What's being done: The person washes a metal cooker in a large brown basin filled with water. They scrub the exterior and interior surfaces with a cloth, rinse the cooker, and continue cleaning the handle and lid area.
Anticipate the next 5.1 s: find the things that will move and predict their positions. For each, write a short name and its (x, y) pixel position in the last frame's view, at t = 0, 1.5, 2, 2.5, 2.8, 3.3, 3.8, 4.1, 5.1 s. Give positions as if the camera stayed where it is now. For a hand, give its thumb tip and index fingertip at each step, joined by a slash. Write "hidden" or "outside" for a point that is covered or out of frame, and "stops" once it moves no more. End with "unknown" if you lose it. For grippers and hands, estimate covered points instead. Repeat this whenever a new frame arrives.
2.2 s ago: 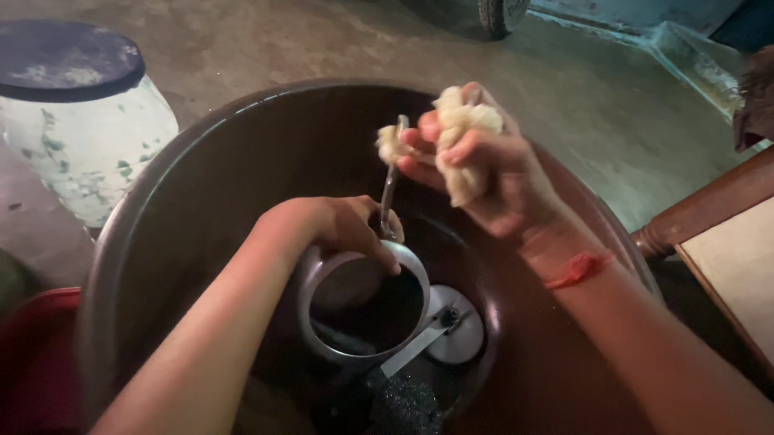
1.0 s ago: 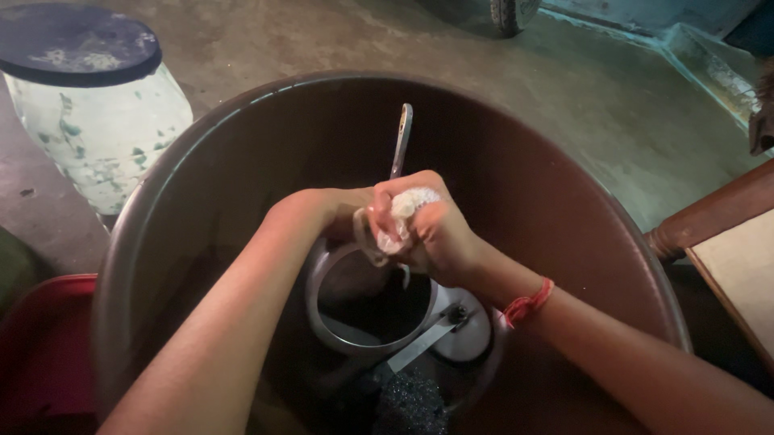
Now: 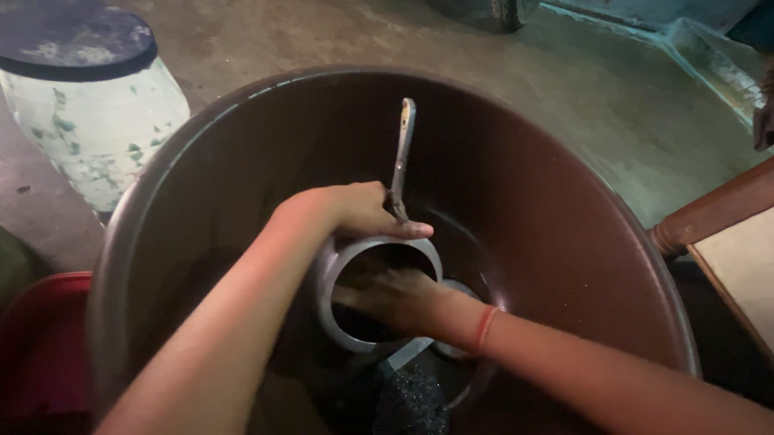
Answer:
small metal pressure cooker with long handle: (375, 292) (374, 283) (369, 283) (368, 285) (373, 279) (374, 282) (373, 280) (372, 280) (350, 270)
off-white washing cloth: (348, 296) (349, 296) (355, 313) (339, 312) (334, 308) hidden hidden hidden hidden
left hand: (425, 239)/(394, 236) (415, 228)/(382, 223) (411, 231)/(374, 225) (412, 235)/(376, 231) (408, 230)/(375, 224) (412, 232)/(376, 224) (412, 231)/(379, 225) (407, 231)/(375, 223) (384, 217)/(345, 216)
right hand: (374, 320)/(335, 294) (375, 311)/(341, 287) (345, 280)/(341, 276) (322, 277)/(313, 287) (323, 348)/(327, 317) (330, 337)/(351, 350) (331, 336)/(351, 341) (328, 346)/(355, 343) (349, 334)/(357, 328)

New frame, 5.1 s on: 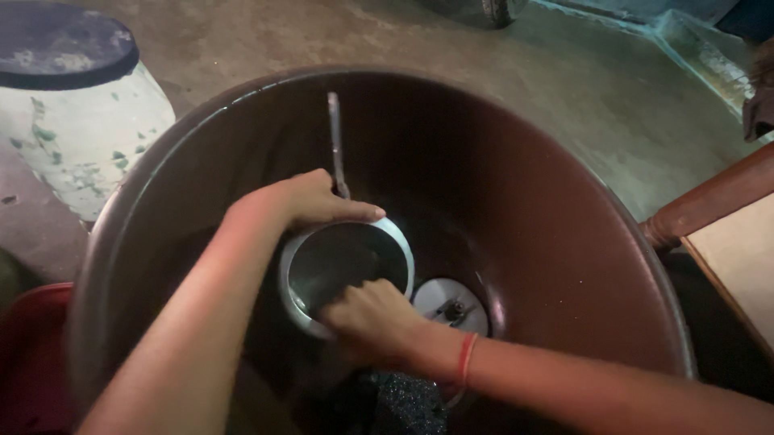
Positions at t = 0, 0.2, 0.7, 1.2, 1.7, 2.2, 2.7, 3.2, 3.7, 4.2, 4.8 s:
small metal pressure cooker with long handle: (346, 273) (351, 278) (350, 277) (363, 285) (361, 289) (361, 289) (361, 288) (363, 289) (365, 290) (361, 290) (339, 279)
off-white washing cloth: hidden hidden hidden (332, 293) (327, 298) (327, 293) (328, 292) (331, 297) (331, 297) (335, 307) (408, 267)
left hand: (378, 220)/(339, 219) (384, 226)/(345, 227) (384, 227)/(347, 224) (392, 237)/(350, 225) (394, 242)/(352, 231) (394, 241)/(355, 229) (396, 241)/(357, 230) (398, 242)/(361, 230) (400, 244)/(364, 231) (397, 240)/(360, 229) (359, 218)/(367, 210)
right hand: (346, 338)/(354, 332) (350, 346)/(359, 336) (339, 353)/(350, 344) (362, 314)/(335, 289) (369, 327)/(350, 318) (368, 324)/(335, 307) (365, 332)/(328, 307) (366, 326)/(331, 298) (364, 331)/(327, 306) (338, 329)/(334, 316) (371, 227)/(377, 233)

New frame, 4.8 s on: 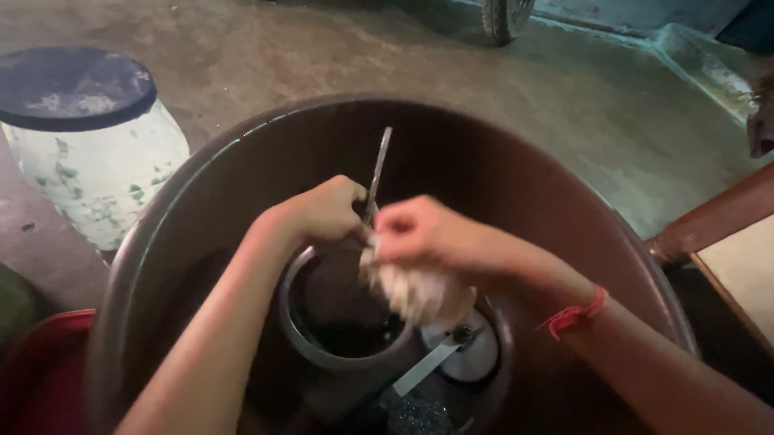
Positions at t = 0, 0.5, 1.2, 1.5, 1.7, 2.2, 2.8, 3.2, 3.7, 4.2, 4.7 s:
small metal pressure cooker with long handle: (347, 298) (333, 292) (346, 282) (341, 281) (336, 283) (350, 281) (348, 286) (347, 281) (354, 284) (348, 288) (355, 266)
off-white washing cloth: (416, 288) (424, 211) (416, 215) (376, 213) (371, 229) (399, 220) (395, 228) (391, 235) (404, 284) (406, 266) (408, 271)
left hand: (366, 237)/(374, 228) (370, 149)/(362, 177) (375, 168)/(348, 181) (377, 155)/(366, 175) (368, 122)/(367, 149) (357, 91)/(347, 155) (400, 118)/(379, 165) (412, 144)/(384, 176) (458, 178)/(407, 202) (444, 200)/(433, 214) (389, 142)/(396, 165)
right hand: (378, 248)/(384, 253) (429, 170)/(439, 165) (391, 215)/(408, 207) (357, 243)/(364, 214) (346, 251)/(353, 214) (390, 229)/(389, 235) (390, 219)/(388, 247) (376, 219)/(378, 207) (387, 220)/(373, 236) (379, 229)/(381, 243) (398, 208)/(399, 222)

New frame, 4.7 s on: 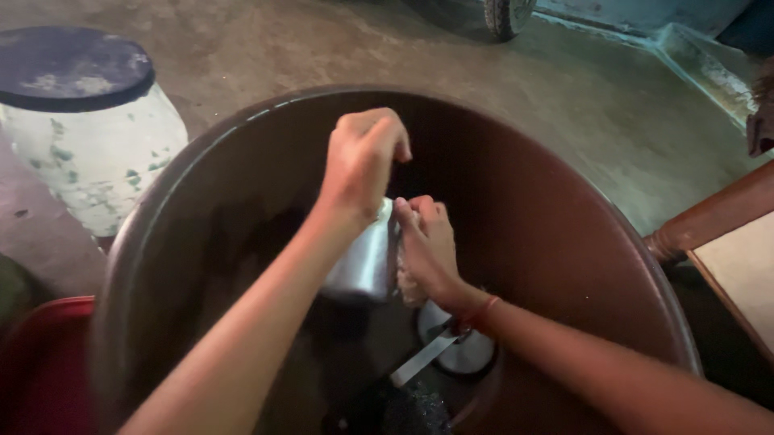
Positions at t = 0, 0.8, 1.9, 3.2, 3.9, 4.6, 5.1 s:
small metal pressure cooker with long handle: (356, 259) (348, 266) (336, 289) (356, 281) (339, 285) (371, 277) (362, 282)
off-white washing cloth: (408, 266) (397, 286) hidden (362, 205) (397, 249) (430, 290) hidden
left hand: (392, 133)/(398, 157) (366, 113)/(351, 161) (392, 120)/(359, 166) (361, 112)/(354, 152) (359, 117)/(357, 161) (370, 119)/(350, 164) (357, 115)/(339, 153)
right hand: (398, 202)/(399, 216) (379, 213)/(388, 240) (373, 210)/(361, 218) (383, 201)/(377, 227) (332, 245)/(346, 208) (402, 235)/(409, 235) (372, 241)/(360, 207)

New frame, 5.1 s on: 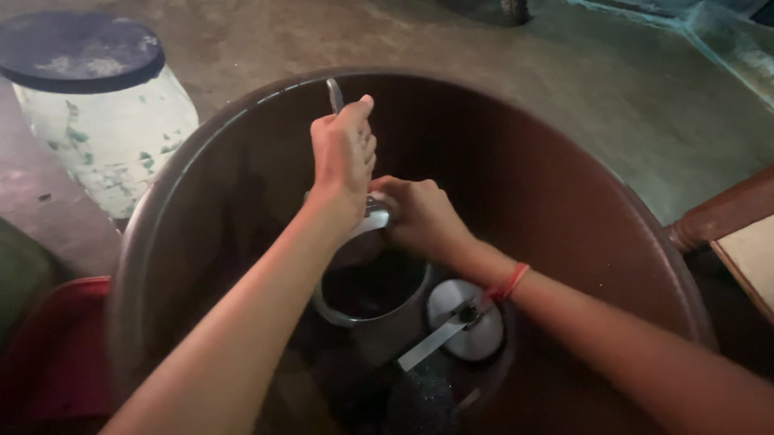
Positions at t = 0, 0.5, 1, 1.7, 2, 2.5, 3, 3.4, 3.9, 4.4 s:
left hand: (366, 96)/(347, 135) (325, 94)/(317, 136) (381, 107)/(359, 141) (318, 93)/(312, 131) (355, 99)/(342, 136) (333, 98)/(327, 136) (374, 104)/(363, 140) (364, 112)/(349, 136) (365, 113)/(351, 140) (350, 106)/(342, 133)
right hand: (380, 226)/(368, 192) (403, 228)/(400, 230) (364, 238)/(360, 201) (392, 218)/(387, 208) (387, 219)/(377, 202) (404, 245)/(391, 255) (363, 237)/(361, 197) (407, 225)/(398, 232) (375, 222)/(372, 197) (405, 241)/(395, 246)

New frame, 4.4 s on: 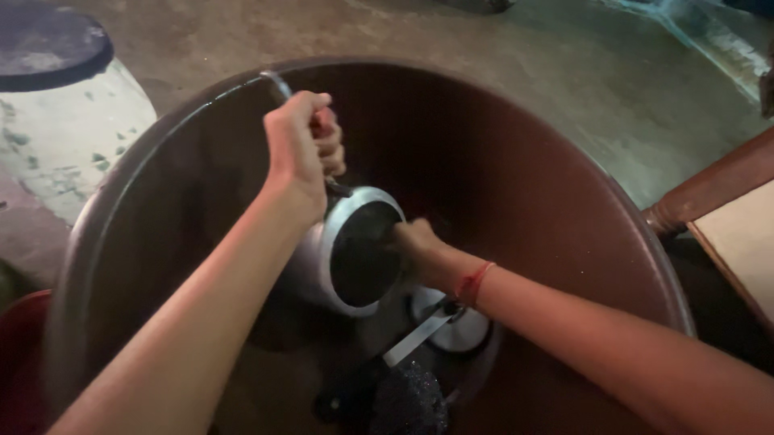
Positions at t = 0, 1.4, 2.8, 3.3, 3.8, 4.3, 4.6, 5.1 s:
small metal pressure cooker with long handle: (346, 250) (338, 267) (333, 264) (344, 259) (333, 243) (344, 255) (332, 247) (336, 255)
off-white washing cloth: hidden hidden (409, 279) (345, 225) (371, 220) (346, 224) (357, 245) (296, 291)
left hand: (322, 98)/(314, 126) (350, 105)/(349, 134) (294, 84)/(299, 114) (298, 83)/(299, 114) (276, 88)/(271, 117) (311, 93)/(299, 120) (297, 96)/(292, 120) (303, 100)/(299, 120)
right hand: (390, 236)/(379, 241) (361, 223)/(351, 194) (386, 240)/(400, 234) (366, 241)/(336, 172) (384, 228)/(394, 220) (363, 213)/(372, 194) (391, 253)/(402, 252) (303, 285)/(327, 297)

